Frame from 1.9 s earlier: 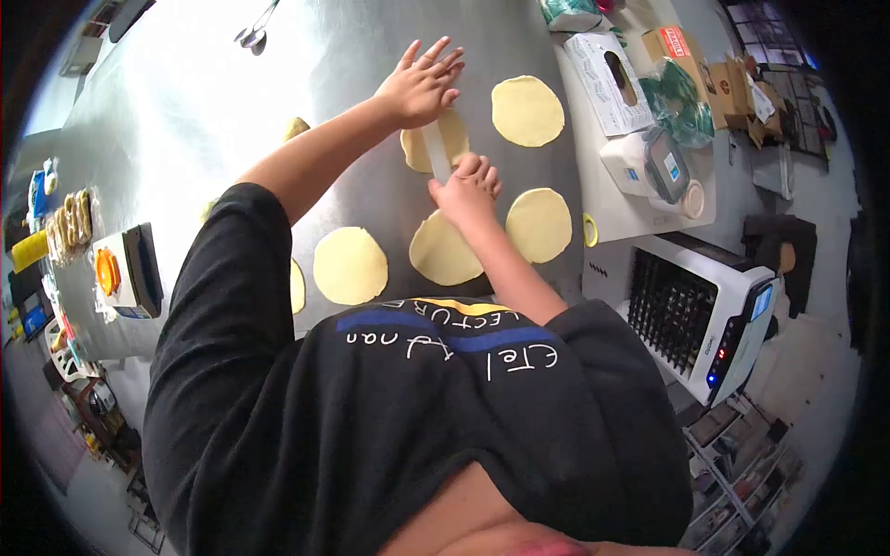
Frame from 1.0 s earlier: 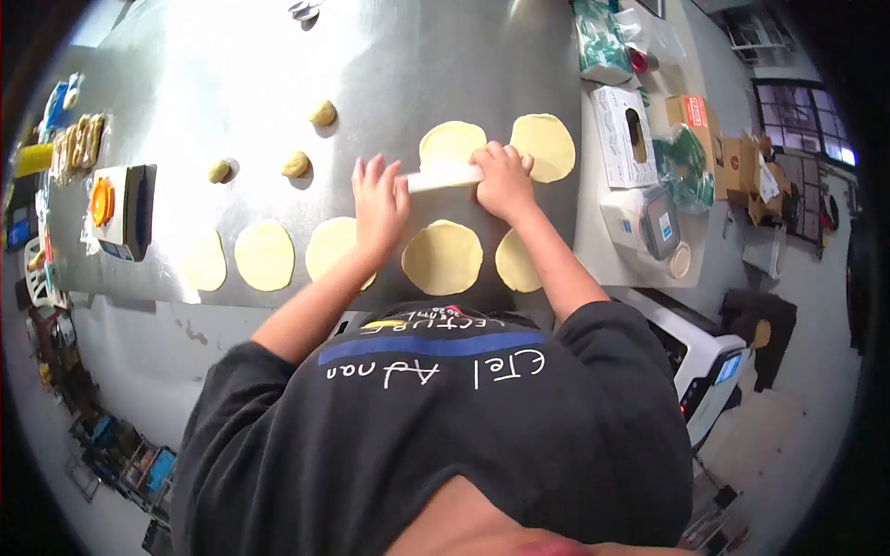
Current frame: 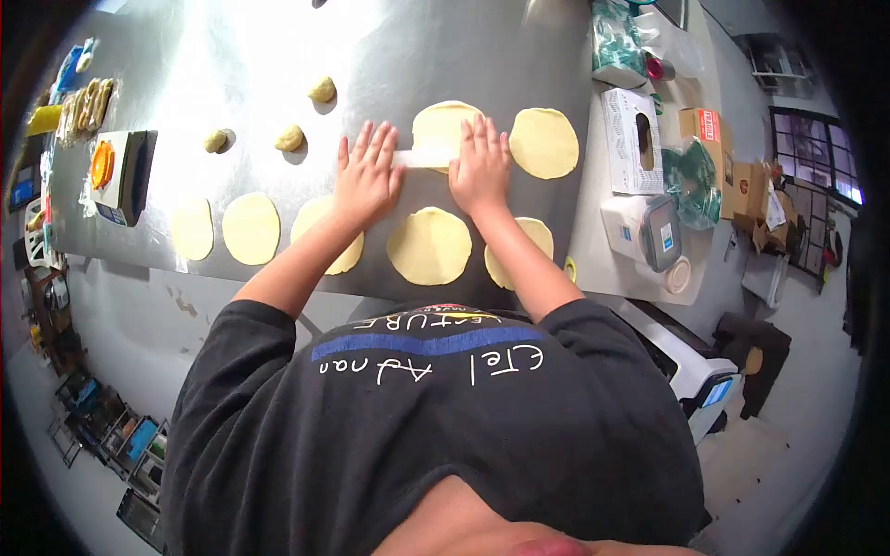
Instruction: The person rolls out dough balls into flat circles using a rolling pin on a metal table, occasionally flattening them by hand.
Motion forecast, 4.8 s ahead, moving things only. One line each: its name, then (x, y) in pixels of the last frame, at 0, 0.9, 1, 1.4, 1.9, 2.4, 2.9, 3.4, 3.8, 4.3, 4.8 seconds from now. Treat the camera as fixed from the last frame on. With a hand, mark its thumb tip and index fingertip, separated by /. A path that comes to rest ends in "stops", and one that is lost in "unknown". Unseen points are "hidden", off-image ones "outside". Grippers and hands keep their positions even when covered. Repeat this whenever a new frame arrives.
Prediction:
white rolling pin: (423, 158) (436, 105) (436, 118) (438, 172) (464, 145) (497, 123) (434, 143) (425, 88) (426, 66) (463, 48) (467, 28)
yellow dough ball: (288, 138) (288, 138) (288, 138) (288, 138) (288, 138) (288, 138) (288, 138) (288, 138) (288, 138) (283, 120) (259, 111)
left hand: (396, 162)/(389, 128) (413, 63)/(392, 30) (416, 94)/(396, 58) (390, 172)/(407, 148) (474, 105)/(485, 80) (510, 55)/(511, 25) (394, 156)/(372, 133) (383, 76)/(366, 46) (499, 148)/(490, 108) (317, 128)/(295, 101) (258, 125)/(249, 95)
right hand: (460, 156)/(466, 120) (483, 60)/(495, 40) (481, 85)/(497, 57) (483, 192)/(477, 170) (462, 188)/(495, 172) (501, 173)/(513, 154) (472, 122)/(470, 105) (454, 30)/(448, 15) (487, 59)/(467, 51) (432, 68)/(427, 38) (323, 123)/(324, 98)

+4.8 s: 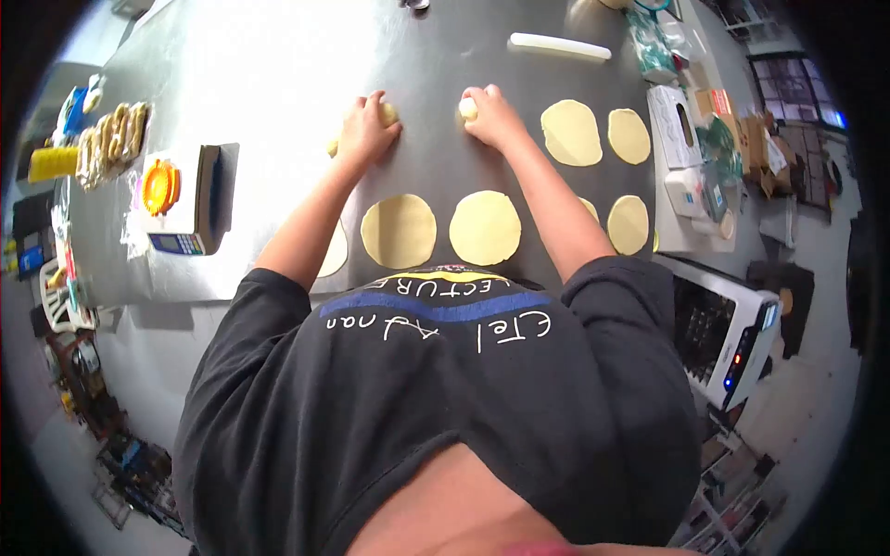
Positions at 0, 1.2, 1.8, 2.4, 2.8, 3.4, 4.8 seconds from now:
white rolling pin: (560, 46) (560, 46) (560, 46) (560, 46) (559, 47) (524, 83) (475, 124)
piece of yellow dough: (469, 107) (488, 131) (486, 132) (485, 134) (485, 134) (485, 134) (484, 126)
yellow dough ball: (385, 114) (382, 118) (382, 118) (382, 118) (382, 118) (382, 118) (340, 122)
yellow dough ball: (334, 146) (334, 146) (334, 146) (334, 146) (334, 146) (277, 153) (277, 153)
left hand: (401, 125)/(382, 96) (495, 149)/(482, 97) (527, 143)/(510, 101) (458, 92)/(446, 74) (346, 152)/(321, 140) (384, 123)/(357, 94) (455, 106)/(443, 82)
right hand: (469, 125)/(465, 102) (588, 152)/(584, 119) (473, 116)/(468, 112) (551, 66)/(550, 43) (598, 59)/(591, 48) (550, 109)/(549, 94) (509, 109)/(515, 82)

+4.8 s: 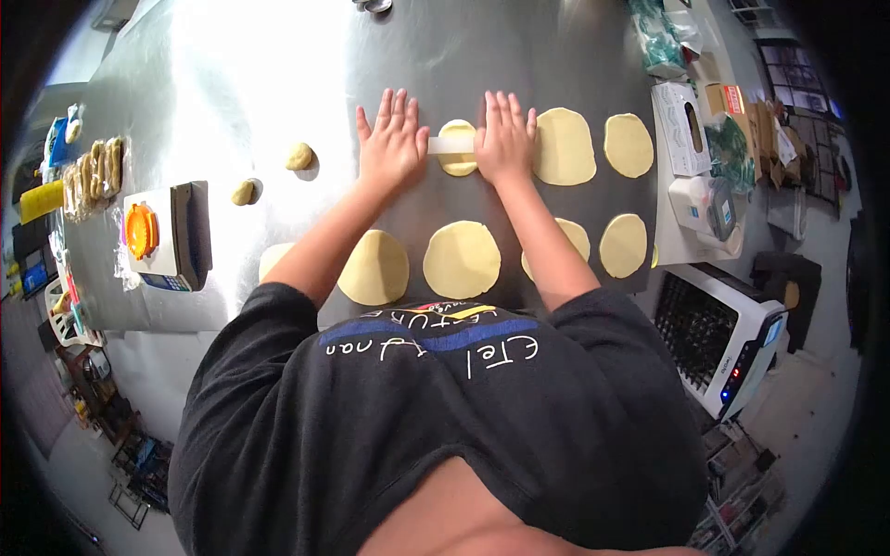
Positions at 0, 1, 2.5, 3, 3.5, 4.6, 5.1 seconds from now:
white rolling pin: (448, 145) (476, 101) (506, 74) (506, 74) (498, 69) (535, 87) (548, 117)
piece of yellow dough: (458, 147) (463, 157) (462, 159) (458, 158) (466, 160) (464, 159) (473, 156)
left hand: (421, 129)/(407, 100) (426, 130)/(411, 101) (443, 156)/(436, 148) (455, 168)/(445, 130) (467, 187)/(461, 140) (478, 186)/(441, 118) (493, 161)/(475, 111)
right hand: (485, 126)/(492, 92) (536, 127)/(522, 105) (558, 165)/(555, 142) (464, 166)/(458, 134) (547, 78)/(544, 48) (579, 129)/(568, 103) (582, 168)/(580, 139)

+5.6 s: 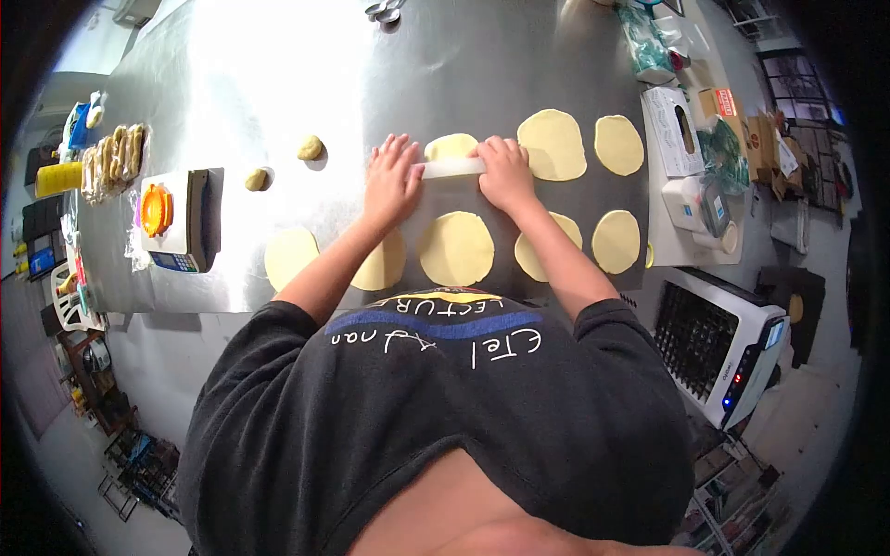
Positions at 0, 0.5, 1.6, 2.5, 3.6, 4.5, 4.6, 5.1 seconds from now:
white rolling pin: (451, 168) (447, 135) (441, 143) (448, 162) (440, 148) (450, 184) (451, 176) (426, 141)
left hand: (417, 165)/(411, 143) (418, 98)/(401, 72) (411, 133)/(404, 111) (454, 115)/(459, 94) (403, 132)/(386, 112) (404, 206)/(414, 177) (404, 199)/(413, 172) (385, 122)/(359, 104)
right hand: (488, 169)/(476, 156) (479, 102)/(485, 88) (472, 116)/(464, 93) (451, 195)/(476, 175) (475, 121)/(477, 104) (496, 183)/(481, 170) (496, 173)/(482, 161) (442, 90)/(439, 70)

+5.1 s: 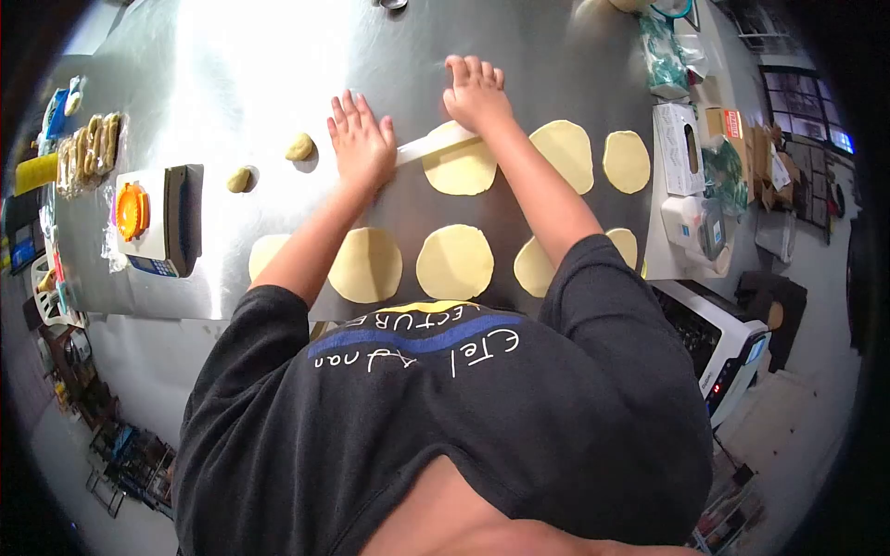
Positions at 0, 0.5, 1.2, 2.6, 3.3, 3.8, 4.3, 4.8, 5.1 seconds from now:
white rolling pin: (428, 145) (448, 165) (486, 218) (503, 219) (525, 208) (472, 136) (446, 131) (464, 157) (468, 179)
left hand: (386, 122)/(357, 100) (419, 165)/(405, 135) (477, 123)/(483, 120) (464, 123)/(472, 126) (505, 152)/(507, 109) (438, 84)/(434, 62) (403, 111)/(402, 82) (439, 159)/(426, 124) (433, 205)/(438, 173)
right hand: (451, 91)/(450, 68) (478, 138)/(477, 112) (546, 235)/(537, 217) (559, 238)/(555, 225) (572, 237)/(573, 220) (511, 186)/(513, 173) (496, 107)/(485, 102) (497, 150)/(495, 117) (514, 186)/(501, 169)

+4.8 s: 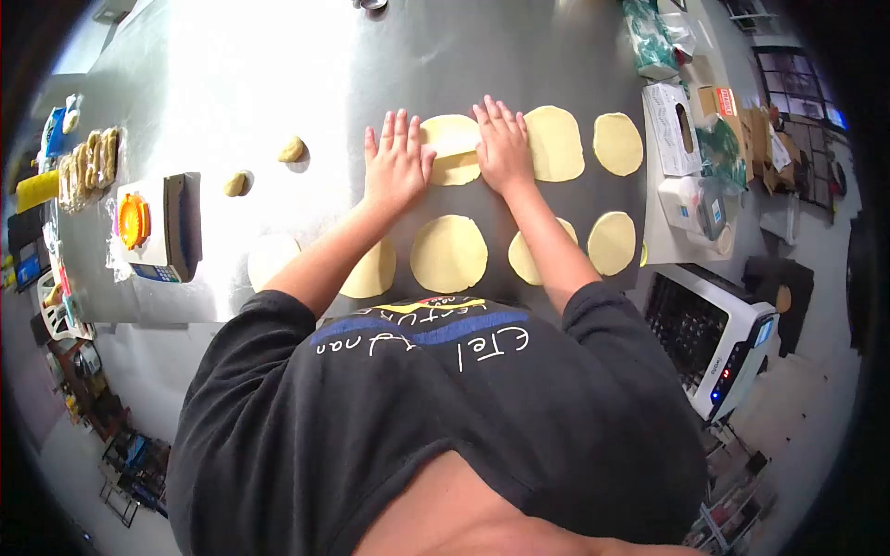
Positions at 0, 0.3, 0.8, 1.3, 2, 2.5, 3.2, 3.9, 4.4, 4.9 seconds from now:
white rolling pin: (451, 147) (456, 169) (444, 160) (449, 182) (434, 140) (435, 111) (448, 60) stops
yellow dough ball: (292, 149) (292, 149) (292, 149) (292, 149) (292, 149) (292, 149) (292, 149) (334, 171) (339, 169) hidden
left hand: (425, 151)/(410, 117) (421, 196)/(424, 164) (406, 185)/(411, 156) (411, 201)/(410, 165) (393, 107)/(364, 82) (358, 63)/(349, 46) (456, 137)/(434, 95) (343, 188)/(321, 132) (346, 189)/(320, 132) (366, 145)/(363, 115)
right hand: (483, 138)/(479, 106) (502, 172)/(488, 157) (490, 150)/(478, 140) (494, 181)/(493, 153) (473, 98)/(478, 83) (485, 58)/(475, 44) (502, 78)/(490, 53) (474, 206)/(491, 165) (474, 200)/(486, 157) (348, 158)/(337, 128)

